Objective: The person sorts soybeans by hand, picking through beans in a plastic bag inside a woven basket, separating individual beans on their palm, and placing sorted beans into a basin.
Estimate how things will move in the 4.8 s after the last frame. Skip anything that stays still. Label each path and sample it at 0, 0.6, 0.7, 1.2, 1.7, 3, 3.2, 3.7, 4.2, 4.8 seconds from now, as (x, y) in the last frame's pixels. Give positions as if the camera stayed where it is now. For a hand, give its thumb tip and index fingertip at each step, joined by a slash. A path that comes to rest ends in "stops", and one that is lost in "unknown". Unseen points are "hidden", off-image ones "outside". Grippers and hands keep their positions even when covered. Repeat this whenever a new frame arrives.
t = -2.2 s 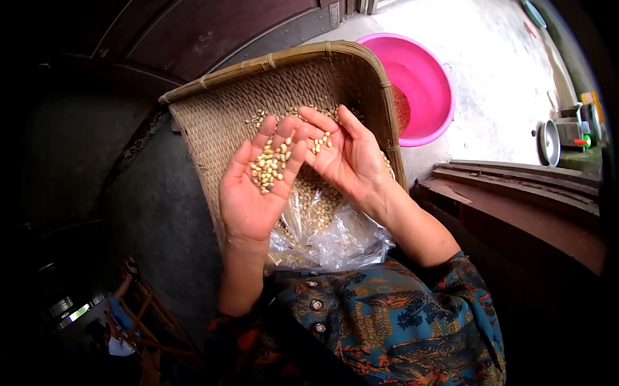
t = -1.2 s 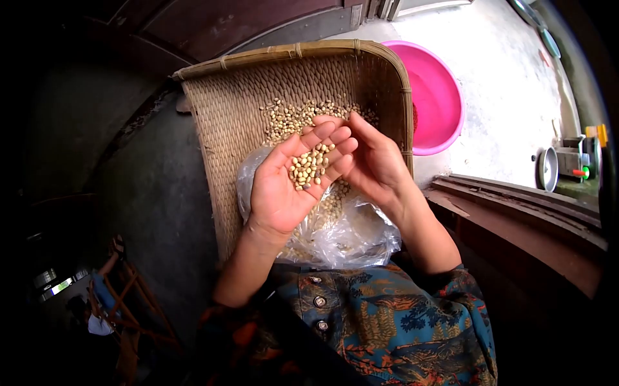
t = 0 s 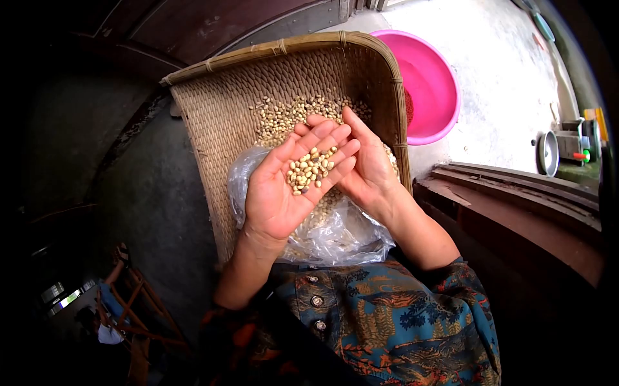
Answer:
handful of soybeans: (309, 170) (304, 172) (304, 172) (299, 174) (287, 165) (289, 178) (287, 177) (283, 174) (284, 173) (282, 169)
left hand: (289, 136)/(329, 121) (284, 141)/(324, 122) (283, 141)/(323, 123) (279, 144)/(320, 123) (264, 136)/(301, 114) (274, 146)/(314, 131) (271, 145)/(310, 131) (261, 141)/(303, 126) (259, 144)/(294, 128) (259, 138)/(301, 121)
right hand: (349, 108)/(311, 115) (351, 127)/(329, 133) (350, 126)/(328, 132) (352, 127)/(334, 141) (453, 90)/(407, 81) (322, 175)/(313, 160) (317, 177)/(311, 161) (329, 109)/(317, 90) (306, 163)/(296, 146) (380, 86)/(375, 71)

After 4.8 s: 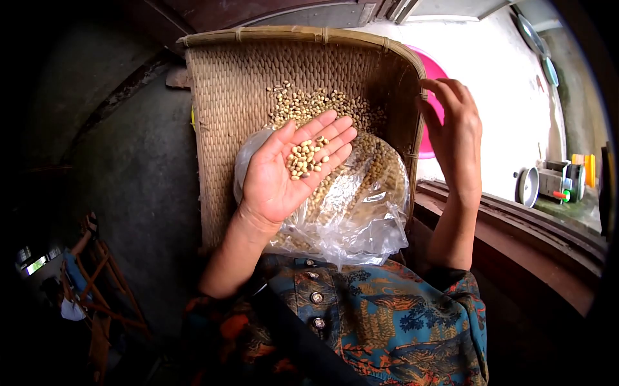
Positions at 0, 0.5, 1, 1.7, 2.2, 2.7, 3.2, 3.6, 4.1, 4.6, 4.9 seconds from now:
handful of soybeans: (306, 158) (309, 158) (300, 154) (305, 156) (310, 158) (309, 154) (295, 151) (294, 153) (296, 152) stops
left hand: (289, 121)/(334, 114) (288, 122)/(326, 114) (287, 115)/(332, 110) (290, 118)/(332, 113) (294, 119)/(337, 118) (292, 114)/(338, 112) (276, 112)/(322, 104) (278, 115)/(322, 107) unknown
right hand: (418, 100)/(418, 86) (336, 150)/(330, 132) (357, 118)/(355, 106) (337, 165)/(328, 141) (360, 135)/(358, 124) (402, 112)/(403, 101) (413, 119)/(414, 110) (376, 125)/(372, 122) (369, 118)/(367, 116) (447, 108)/(442, 100) (449, 112)/(445, 102)

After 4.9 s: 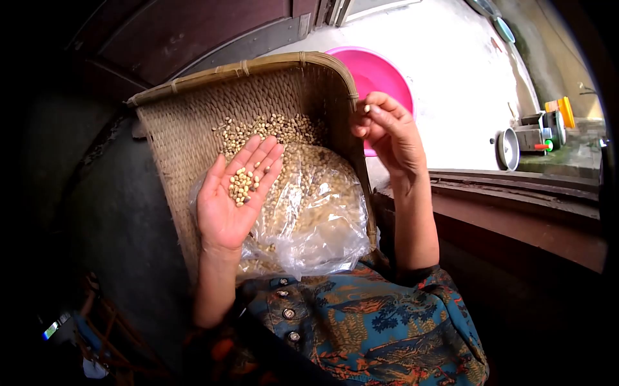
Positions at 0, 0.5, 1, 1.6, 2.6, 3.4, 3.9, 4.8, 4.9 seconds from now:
right hand: (374, 106)/(369, 98) (323, 139)/(317, 135) (306, 132)/(304, 132) (360, 115)/(363, 104) (276, 174)/(270, 164) (323, 102)/(290, 110) (275, 180)/(268, 166) (260, 182)/(250, 167) (260, 180)/(248, 167)

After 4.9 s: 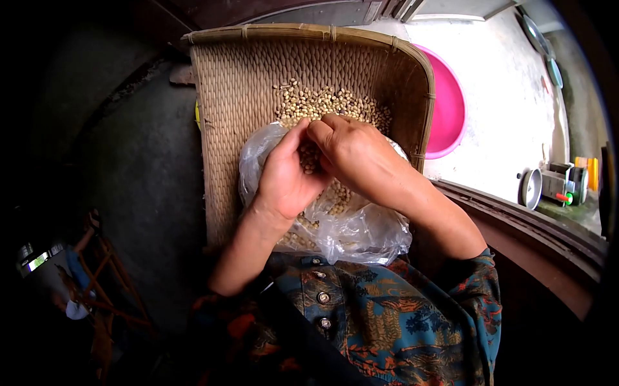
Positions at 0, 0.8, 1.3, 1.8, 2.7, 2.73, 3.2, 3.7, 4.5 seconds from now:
handful of soybeans: (309, 157) (298, 155) (301, 155) (303, 154) hidden hidden hidden hidden (303, 136)
small bunch of soybeans: hidden (339, 122) (357, 125) (366, 125) (358, 106) (358, 106) (368, 106) (374, 109) hidden
left hand: (298, 123)/(315, 123) (287, 124)/(312, 110) (293, 122)/(314, 113) (294, 121)/(321, 114) (370, 134)/(372, 119) (369, 134)/(370, 120) (372, 138)/(368, 127) (370, 127)/(368, 122) (287, 94)/(330, 88)
right hand: (326, 151)/(318, 134) (363, 90)/(310, 91) (392, 84)/(328, 87) (395, 94)/(344, 81) (408, 81)/(343, 67) (407, 82)/(344, 67) (405, 85)/(347, 71) (410, 86)/(368, 74) (399, 129)/(403, 113)

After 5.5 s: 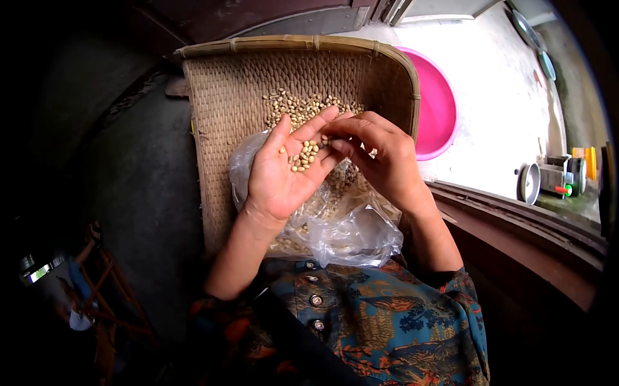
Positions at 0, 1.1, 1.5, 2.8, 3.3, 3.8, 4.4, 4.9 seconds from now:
handful of soybeans: (305, 155) (314, 158) (318, 159) (320, 161) (313, 156) (326, 178) (321, 176) (306, 164)
left hand: (283, 114)/(334, 110) (294, 115)/(345, 112) (296, 115)/(349, 115) (311, 126)/(342, 121) (304, 120)/(342, 112) (322, 145)/(357, 142) (319, 143)/(354, 138) (292, 127)/(335, 120)
right hand: (340, 145)/(335, 128) (360, 158)/(358, 139) (353, 164)/(352, 136) (340, 150)/(338, 137) (425, 114)/(425, 95) (356, 171)/(354, 162) (452, 115)/(443, 95) (338, 195)/(322, 174)

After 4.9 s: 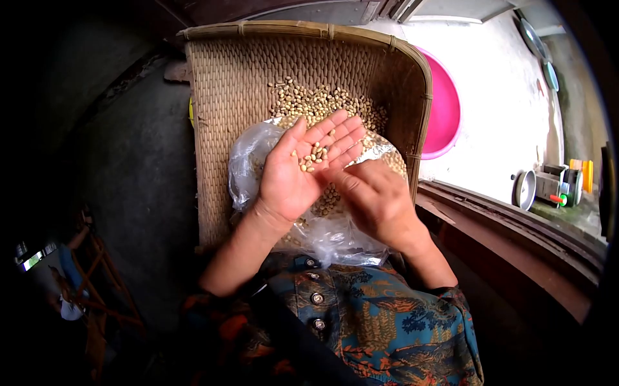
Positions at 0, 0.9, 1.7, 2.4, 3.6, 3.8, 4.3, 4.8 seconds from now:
handful of soybeans: (313, 157) (285, 162) (281, 161) (302, 149) (319, 151) (321, 152) (319, 152) (318, 158)
left hand: (301, 118)/(346, 113) (276, 134)/(290, 129) (272, 135)/(288, 129) (291, 115)/(325, 104) (302, 110)/(348, 103) (303, 110)/(351, 104) (303, 110)/(349, 105) (301, 110)/(353, 110)
right hand: (346, 192)/(331, 169) (298, 93)/(304, 93) (374, 56)/(370, 43) (355, 157)/(352, 138) (362, 145)/(365, 128) (349, 148)/(356, 131) (362, 145)/(368, 133) (340, 158)/(333, 138)

